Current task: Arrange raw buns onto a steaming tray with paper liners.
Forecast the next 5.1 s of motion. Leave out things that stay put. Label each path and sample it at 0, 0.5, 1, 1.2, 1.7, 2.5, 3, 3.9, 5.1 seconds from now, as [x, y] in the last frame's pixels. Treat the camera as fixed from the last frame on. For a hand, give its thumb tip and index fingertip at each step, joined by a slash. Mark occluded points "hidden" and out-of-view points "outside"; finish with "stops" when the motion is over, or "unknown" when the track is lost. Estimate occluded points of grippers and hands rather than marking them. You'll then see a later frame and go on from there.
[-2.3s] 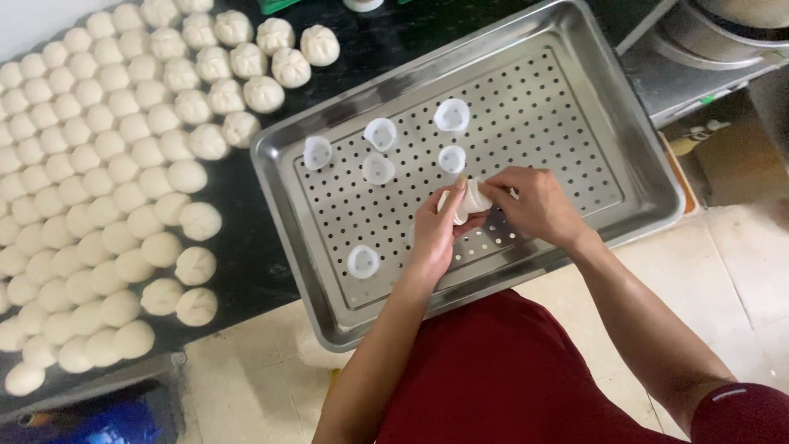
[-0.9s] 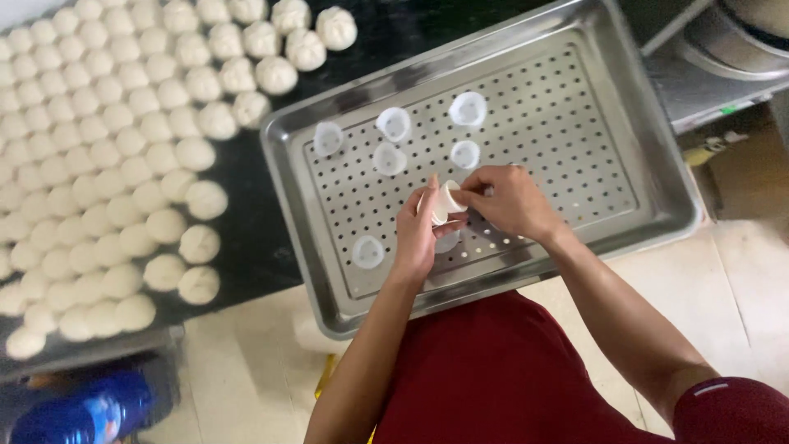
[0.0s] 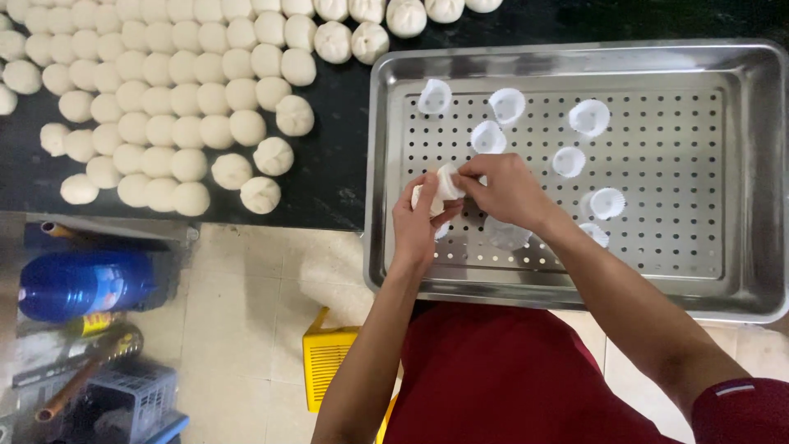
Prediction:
stack of white paper liners: [441, 187] [444, 192] [498, 179] [527, 176] [601, 176] [662, 217] [688, 251] [720, 227] [696, 159]
white paper liner: hidden hidden [527, 153] [549, 142] stops
white paper liner: hidden hidden hidden hidden hidden [694, 224] [689, 230] [679, 239] [679, 239]
left hand: [425, 176]/[438, 175] [426, 175]/[450, 182] [485, 163]/[498, 170] [514, 156]/[528, 165] [597, 163]/[599, 170] [661, 196]/[659, 209] [700, 228]/[690, 246] [730, 205]/[714, 219] [698, 120]/[689, 159]
right hand: [457, 180]/[458, 177] [454, 187]/[463, 185] [538, 146]/[550, 136] [567, 156]/[576, 143] [643, 174]/[642, 171] [713, 238]/[709, 231] [707, 258]/[706, 255] [742, 236]/[739, 232] [723, 162]/[730, 158]

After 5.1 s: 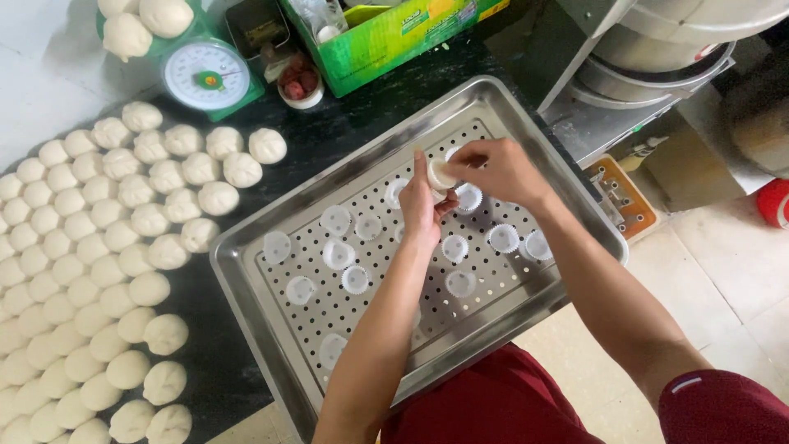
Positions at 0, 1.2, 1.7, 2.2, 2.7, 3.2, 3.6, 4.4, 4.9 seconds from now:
perforated steel steaming tray: [414, 257] [414, 257] [403, 235] [378, 257] [363, 249] stops
stack of white paper liners: [440, 175] [392, 94] [354, 78] stops
pleated raw bun: [165, 334] [165, 334] [165, 334] [165, 334] [184, 315] [173, 303] [292, 235] [236, 269] [213, 284]
white paper liner: [276, 247] [276, 247] [276, 247] [276, 247] [276, 247] [276, 247] [282, 239] [267, 271] hidden
left hand: [418, 154]/[444, 172] [348, 183]/[358, 174] [255, 346]/[247, 345] [264, 371]/[254, 360] [250, 405]/[243, 391] [242, 346]/[242, 334] [286, 244]/[278, 239] [292, 298]/[287, 293] [304, 306]/[296, 300]
right hand: [452, 169]/[458, 160] [392, 92]/[405, 85] [426, 58]/[435, 54] [402, 117]/[399, 101] [196, 323]/[188, 289] [200, 299]/[186, 267] [305, 241]/[311, 201] [266, 272]/[250, 244] [248, 284]/[227, 255]

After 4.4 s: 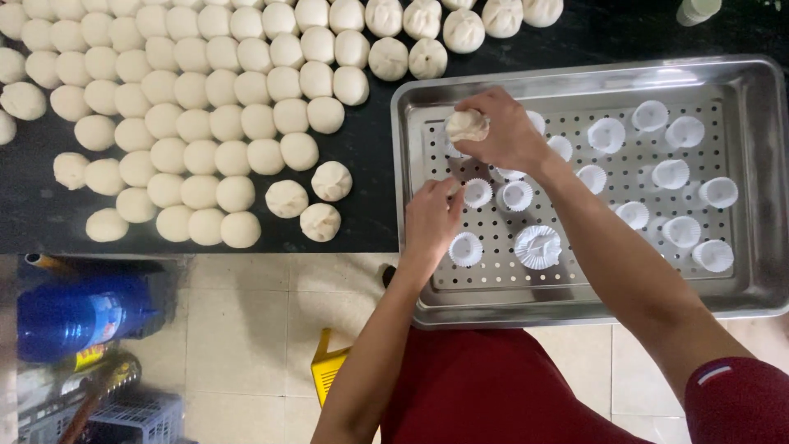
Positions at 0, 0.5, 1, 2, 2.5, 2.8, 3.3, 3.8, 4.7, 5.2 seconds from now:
pleated raw bun: [466, 127] [432, 126] [435, 115] stops
pleated raw bun: [541, 7] [541, 7] [535, 8] [484, 180] [456, 193] [447, 193] [436, 178] stops
pleated raw bun: [502, 16] [502, 16] [502, 16] [502, 16] [502, 16] [502, 16] [493, 10] [478, 91] [448, 262] [436, 256]
white paper liner: [476, 192] [468, 205] [463, 208] [463, 199] hidden hidden hidden hidden hidden hidden
white paper liner: [465, 249] [465, 249] [465, 249] [482, 258] [474, 267] [473, 269] [463, 265] [459, 260] hidden hidden
left hand: [464, 189]/[454, 180] [459, 203]/[452, 191] [469, 216]/[459, 202] [480, 251]/[464, 236] [464, 262]/[460, 248] [468, 267]/[462, 250] [469, 278]/[461, 250] [481, 276]/[457, 225] [378, 244]/[410, 235] [411, 241]/[427, 235]
right hand: [457, 147]/[460, 109] [427, 146]/[424, 103] [519, 26]/outside [479, 202]/[477, 156] [453, 215]/[445, 171] [448, 213]/[438, 162] [486, 35]/outside [543, 6]/[521, 24] [455, 285]/[435, 247] [464, 170]/[467, 142]

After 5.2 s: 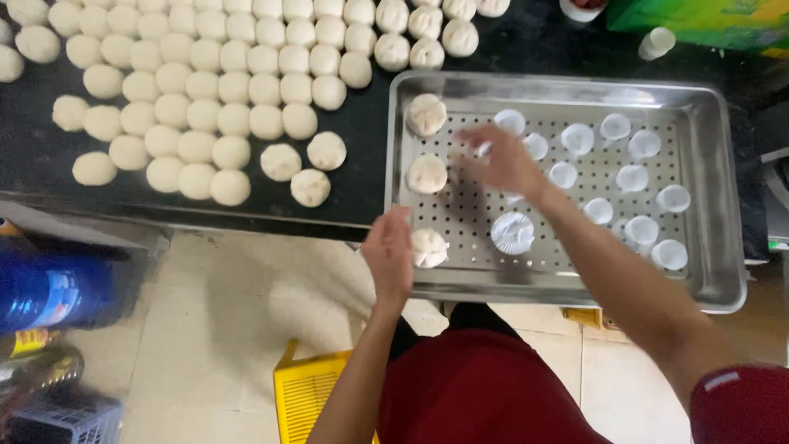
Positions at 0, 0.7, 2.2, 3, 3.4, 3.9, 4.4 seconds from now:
pleated raw bun: [460, 38] [453, 19] [480, 101] stops
pleated raw bun: [492, 5] [492, 5] hidden outside outside [507, 158] [479, 169]
white paper liner: [509, 123] [519, 103] hidden hidden hidden hidden hidden
white paper liner: [501, 155] [501, 155] [499, 162] [501, 155] [487, 154] [488, 165] hidden
left hand: [396, 216]/[412, 214] [517, 117]/[511, 112] [485, 177]/[481, 167] [501, 171]/[488, 151] [514, 175]/[479, 140] [510, 220]/[500, 212] [505, 240]/[497, 230]
right hand: [451, 160]/[456, 137] [446, 45]/[446, 4] [477, 124]/[468, 92] [474, 10]/outside [502, 24]/outside [503, 179]/[495, 140] [475, 191]/[468, 154]

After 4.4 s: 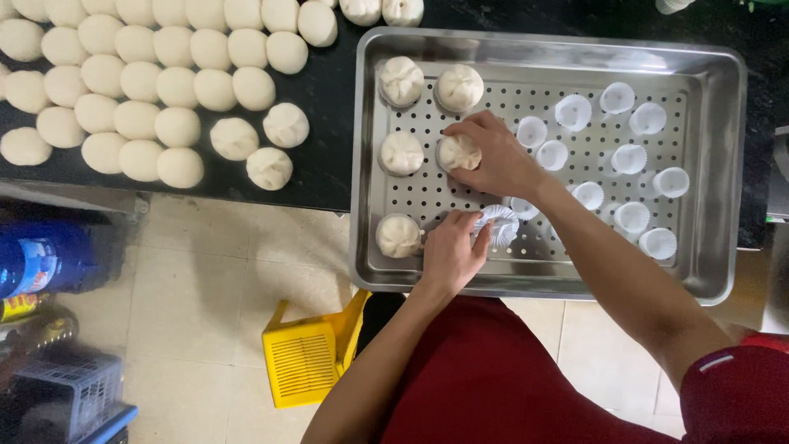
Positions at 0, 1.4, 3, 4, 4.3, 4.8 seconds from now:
pleated raw bun: [459, 153] [447, 141] stops
pleated raw bun: hidden [508, 13] [439, 219] stops
pleated raw bun: hidden hidden outside outside outside [600, 68]
flattened white paper liner: [496, 224] [482, 205] hidden hidden hidden hidden
white paper liner: [531, 132] [531, 132] [525, 119] [508, 83] stops
left hand: [488, 227]/[480, 216] [505, 227]/[497, 176] [530, 140]/[531, 131] [540, 86]/[515, 66] [522, 89]/[517, 88] [540, 108]/[516, 65]
right hand: [455, 176]/[448, 135] [498, 70]/[514, 15] outside unknown

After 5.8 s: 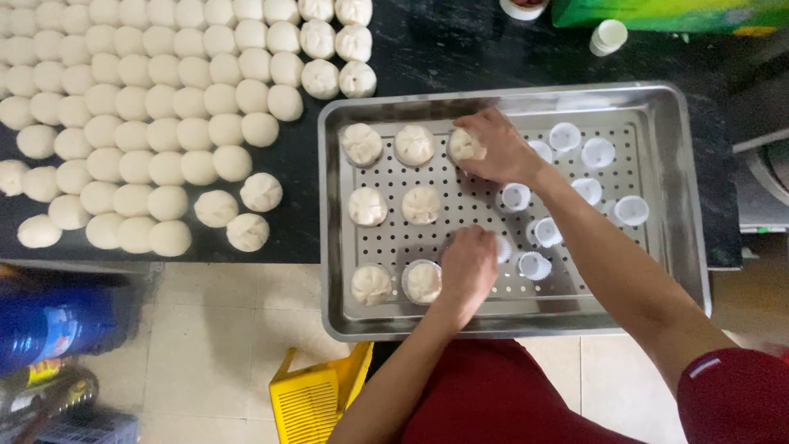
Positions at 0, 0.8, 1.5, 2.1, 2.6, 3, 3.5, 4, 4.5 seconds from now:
perforated steel steaming tray: [509, 210] [509, 210] [509, 210] [509, 210] [509, 210] [509, 210] [526, 204] [562, 229] [519, 234]
pleated raw bun: [467, 146] [468, 155] [468, 167] stops
pleated raw bun: [356, 80] [356, 78] [459, 121] [513, 251] [480, 223] [485, 208] stops
left hand: [491, 251]/[488, 239] [494, 256]/[489, 235] [501, 261]/[488, 233] [460, 262]/[451, 231] [413, 261]/[409, 243] [360, 267]/[351, 250] [348, 264]/[341, 241] [389, 124]/[387, 113] [410, 111]/[412, 83]
right hand: [462, 167]/[459, 123] [354, 95]/[353, 57] [457, 138]/[465, 93] [499, 258]/[509, 218] [473, 229]/[480, 195] [508, 207]/[524, 167] [707, 225]/[715, 229] [648, 373]/[656, 381] [536, 394]/[535, 405]

